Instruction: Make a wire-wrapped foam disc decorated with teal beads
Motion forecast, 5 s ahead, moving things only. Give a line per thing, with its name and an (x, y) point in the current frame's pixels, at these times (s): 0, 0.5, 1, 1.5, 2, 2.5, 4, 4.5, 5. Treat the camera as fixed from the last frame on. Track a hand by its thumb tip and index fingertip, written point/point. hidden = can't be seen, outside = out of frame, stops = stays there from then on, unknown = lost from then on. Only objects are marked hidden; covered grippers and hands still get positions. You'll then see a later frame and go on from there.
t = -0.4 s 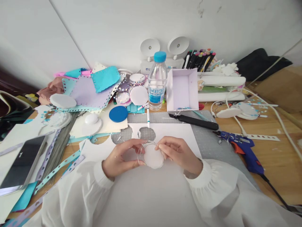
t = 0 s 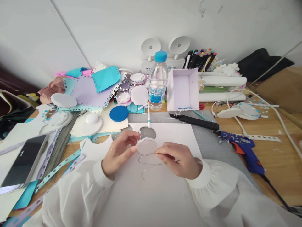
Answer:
wire-wrapped white foam disc: (147, 147) (146, 151) (139, 136) (142, 135) (142, 136) stops
lavender open box: (183, 90) (183, 90) (182, 90) (192, 108) (149, 158) (107, 161) (76, 148) (106, 154) (101, 150)
teal tweezers: (201, 115) (201, 115) (201, 115) (201, 115) (201, 115) (193, 110) (176, 167) (146, 154) (139, 162)
left hand: (137, 147)/(141, 138) (141, 144)/(141, 143) (135, 133)/(134, 130) (133, 129)/(137, 126) (136, 154)/(134, 130) (85, 169)/(88, 142) (62, 165)/(56, 152) (105, 185)/(84, 150) (102, 180)/(78, 147)
right hand: (159, 155)/(155, 158) (169, 139)/(165, 139) (184, 109)/(179, 110) (202, 143)/(191, 138) (173, 186)/(158, 181) (190, 112)/(192, 107) (186, 167)/(177, 166) (153, 161)/(149, 159) (146, 165)/(142, 162)

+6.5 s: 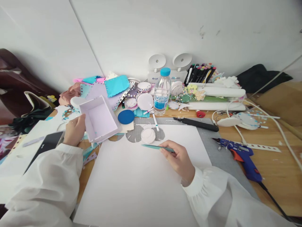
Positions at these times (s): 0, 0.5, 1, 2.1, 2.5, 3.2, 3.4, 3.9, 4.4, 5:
teal tweezers: (159, 148) (157, 150) (158, 152) (158, 151) (159, 152) (164, 151) stops
small teal bead: hidden hidden (141, 151) (142, 150) (144, 153) (142, 164) (141, 168) stops
left hand: (85, 116)/(86, 126) (78, 123)/(78, 118) (147, 146)/(151, 124) (146, 155)/(146, 150) (147, 154)/(145, 156) (144, 156)/(146, 155) (142, 151)/(144, 155) (141, 151)/(143, 150) (141, 151)/(141, 155) (143, 154)/(144, 153)
right hand: (161, 149)/(159, 152) (160, 151)/(158, 153) (164, 152)/(163, 155) (164, 150)/(163, 154) (164, 151)/(163, 155) (168, 156)/(162, 152) (167, 156)/(160, 152) stops

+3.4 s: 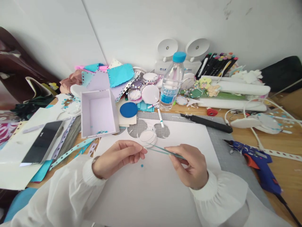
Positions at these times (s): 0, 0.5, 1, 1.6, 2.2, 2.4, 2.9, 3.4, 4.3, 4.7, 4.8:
teal tweezers: (166, 151) (165, 150) (166, 148) (166, 150) (176, 134) (170, 139) (168, 154) (169, 162) (175, 140) stops
small white bead: hidden hidden hidden hidden (145, 152) (148, 154) (147, 151) (148, 154) (166, 132) stops
left hand: (143, 149)/(146, 153) (143, 149)/(145, 148) (142, 149)/(143, 153) (144, 153)/(146, 151) (145, 153)/(147, 156) (147, 153)/(150, 158) (145, 151)/(146, 158) (146, 153)/(147, 161) (148, 141)/(152, 140) (140, 137)/(150, 137) (141, 139)/(152, 132)
right hand: (172, 156)/(164, 152) (170, 154)/(164, 152) (169, 152)/(163, 149) (170, 155)/(164, 152) (181, 138)/(176, 141) (178, 141)/(173, 145) (165, 156)/(162, 158) (169, 163)/(169, 167) (180, 143)/(176, 148) stops

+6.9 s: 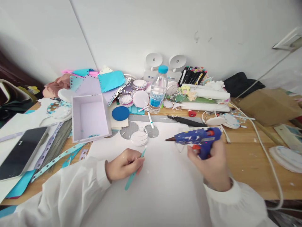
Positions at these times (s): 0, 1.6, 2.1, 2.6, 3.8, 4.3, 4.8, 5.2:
teal tweezers: (135, 170) (134, 163) (132, 165) (134, 167) (164, 148) (161, 150) (158, 160) (159, 161)
small white bead: (146, 147) (146, 147) (144, 145) (139, 144) (145, 144) (142, 145) stops
left hand: (146, 159)/(135, 176) (141, 157)/(129, 161) (140, 156)/(131, 172) (140, 152)/(140, 171) (139, 149)/(144, 133) stops

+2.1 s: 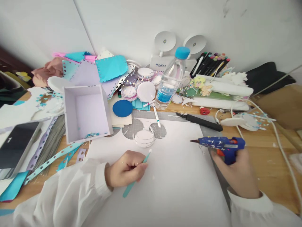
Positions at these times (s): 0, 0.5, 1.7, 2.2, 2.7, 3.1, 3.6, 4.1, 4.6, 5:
teal tweezers: (137, 174) (139, 177) (175, 155) (171, 157) (166, 168) (168, 169) (167, 168) (167, 168) (169, 177) (160, 187)
small white bead: (151, 150) (144, 148) (152, 148) (148, 149) (148, 150) (148, 150) (147, 150) (147, 150) (147, 151) hidden
left hand: (147, 164)/(135, 182) (147, 159)/(146, 180) (144, 152)/(150, 134) (146, 153)/(148, 133) (145, 154)/(147, 133) (145, 154)/(148, 134) (145, 153)/(148, 134) (145, 154)/(148, 134) (145, 154)/(149, 134) (143, 154)/(151, 137)
right hand: (211, 150)/(223, 146) (189, 165)/(192, 164) (167, 150)/(175, 154) (163, 154)/(170, 156) (160, 164)/(165, 168) (161, 164)/(171, 171) (159, 163)/(167, 169) (160, 164)/(165, 171) (162, 173)/(166, 182) (156, 183)/(156, 191)

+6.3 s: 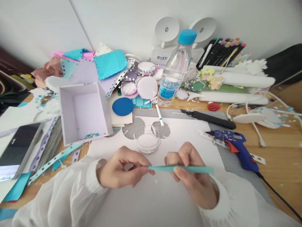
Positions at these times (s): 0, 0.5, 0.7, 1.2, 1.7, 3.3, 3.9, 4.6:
teal tweezers: (182, 169) (185, 165) (183, 174) (188, 177) (164, 193) (142, 199) (141, 188) (141, 188)
blue hot glue gun: (234, 143) (234, 143) (234, 143) (234, 143) (234, 143) (282, 140) (196, 148) (197, 152)
small teal bead: (150, 167) (148, 167) (148, 168) (151, 167) (147, 161) (145, 159) (147, 156) (149, 157)
left hand: (148, 170)/(154, 175) (146, 169)/(153, 176) (146, 169)/(151, 178) (147, 172)/(151, 182) (155, 169)/(148, 194) (149, 176)/(123, 193) (152, 171)/(127, 184) (148, 171)/(126, 183)
right hand: (178, 166)/(186, 169) (182, 163)/(188, 163) (178, 171)/(186, 173) (180, 171)/(191, 177) (164, 194)/(162, 203) (264, 151)/(279, 160) (184, 154)/(189, 146) (181, 154)/(188, 148)

